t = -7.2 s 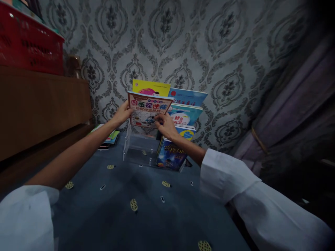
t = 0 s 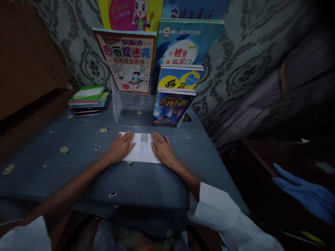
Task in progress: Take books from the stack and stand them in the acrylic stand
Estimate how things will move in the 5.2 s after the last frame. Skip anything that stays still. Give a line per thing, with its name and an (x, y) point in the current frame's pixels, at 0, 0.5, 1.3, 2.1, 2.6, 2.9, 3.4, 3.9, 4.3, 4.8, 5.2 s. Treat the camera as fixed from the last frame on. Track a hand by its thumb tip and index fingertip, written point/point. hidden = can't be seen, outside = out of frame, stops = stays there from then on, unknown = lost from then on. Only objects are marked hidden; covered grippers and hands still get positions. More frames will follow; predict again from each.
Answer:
thin white booklet: (141, 147) (136, 146) (139, 147) (144, 153) (145, 142) (142, 141) (140, 154) (143, 152) stops
left hand: (135, 143)/(136, 134) (141, 180)/(140, 155) (141, 168)/(141, 149) (132, 164)/(147, 157) (131, 144)/(131, 149) (128, 137)/(131, 133) (131, 148)/(133, 141) (135, 142)/(136, 138) (142, 140)/(151, 135) (141, 137)/(148, 132) (128, 148)/(134, 140)
right hand: (152, 143)/(149, 135) (152, 143)/(149, 135) (156, 173)/(149, 161) (161, 177)/(153, 165) unknown

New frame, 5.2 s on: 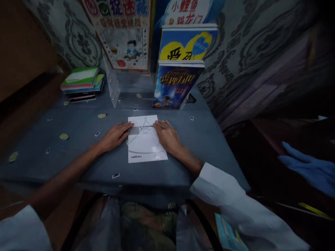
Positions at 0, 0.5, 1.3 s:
left hand: (129, 133)/(134, 125) (128, 166)/(135, 160) (140, 131)/(142, 123)
right hand: (157, 130)/(151, 125) (157, 130)/(151, 126) (156, 148)/(150, 141)

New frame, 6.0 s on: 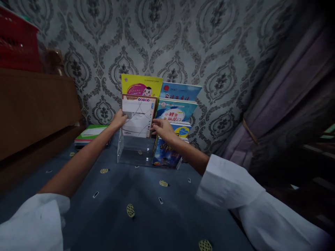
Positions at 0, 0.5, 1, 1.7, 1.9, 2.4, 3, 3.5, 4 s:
right hand: (153, 126)/(149, 121) (140, 151)/(135, 144) (140, 165)/(135, 161) (139, 179)/(135, 177) (138, 183)/(135, 181) (138, 186)/(136, 183) (142, 185)/(139, 185) stops

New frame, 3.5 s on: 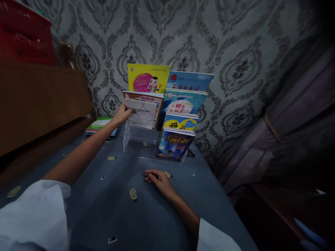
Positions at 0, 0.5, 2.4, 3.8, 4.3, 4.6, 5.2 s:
green booklet: (99, 123) (99, 123) (124, 189) (152, 188) (155, 190) (156, 194) (154, 212)
right hand: (147, 173)/(144, 173) (147, 174)/(144, 174) (150, 175)/(146, 171) (159, 174)/(157, 166) (160, 173)/(158, 163) (160, 171)/(157, 164) (155, 192)/(155, 179)

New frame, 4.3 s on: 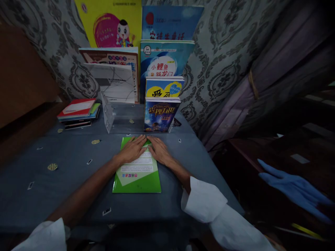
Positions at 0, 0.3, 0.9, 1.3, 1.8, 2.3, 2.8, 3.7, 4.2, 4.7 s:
left hand: (146, 148)/(148, 139) (140, 145)/(139, 137) (136, 148)/(134, 139) (133, 147)/(133, 142) (138, 149)/(146, 140) (149, 147)/(154, 140) (151, 156)/(154, 148) (132, 154)/(133, 144) (130, 149)/(132, 140) (129, 149)/(130, 140)
right hand: (149, 146)/(146, 138) (149, 145)/(146, 138) (145, 164)/(145, 152) (144, 191)/(145, 167) (145, 194)/(146, 167) (146, 195)/(147, 167) (146, 194)/(146, 167) (137, 163)/(134, 153) (131, 151)/(130, 141) (143, 148)/(144, 138)

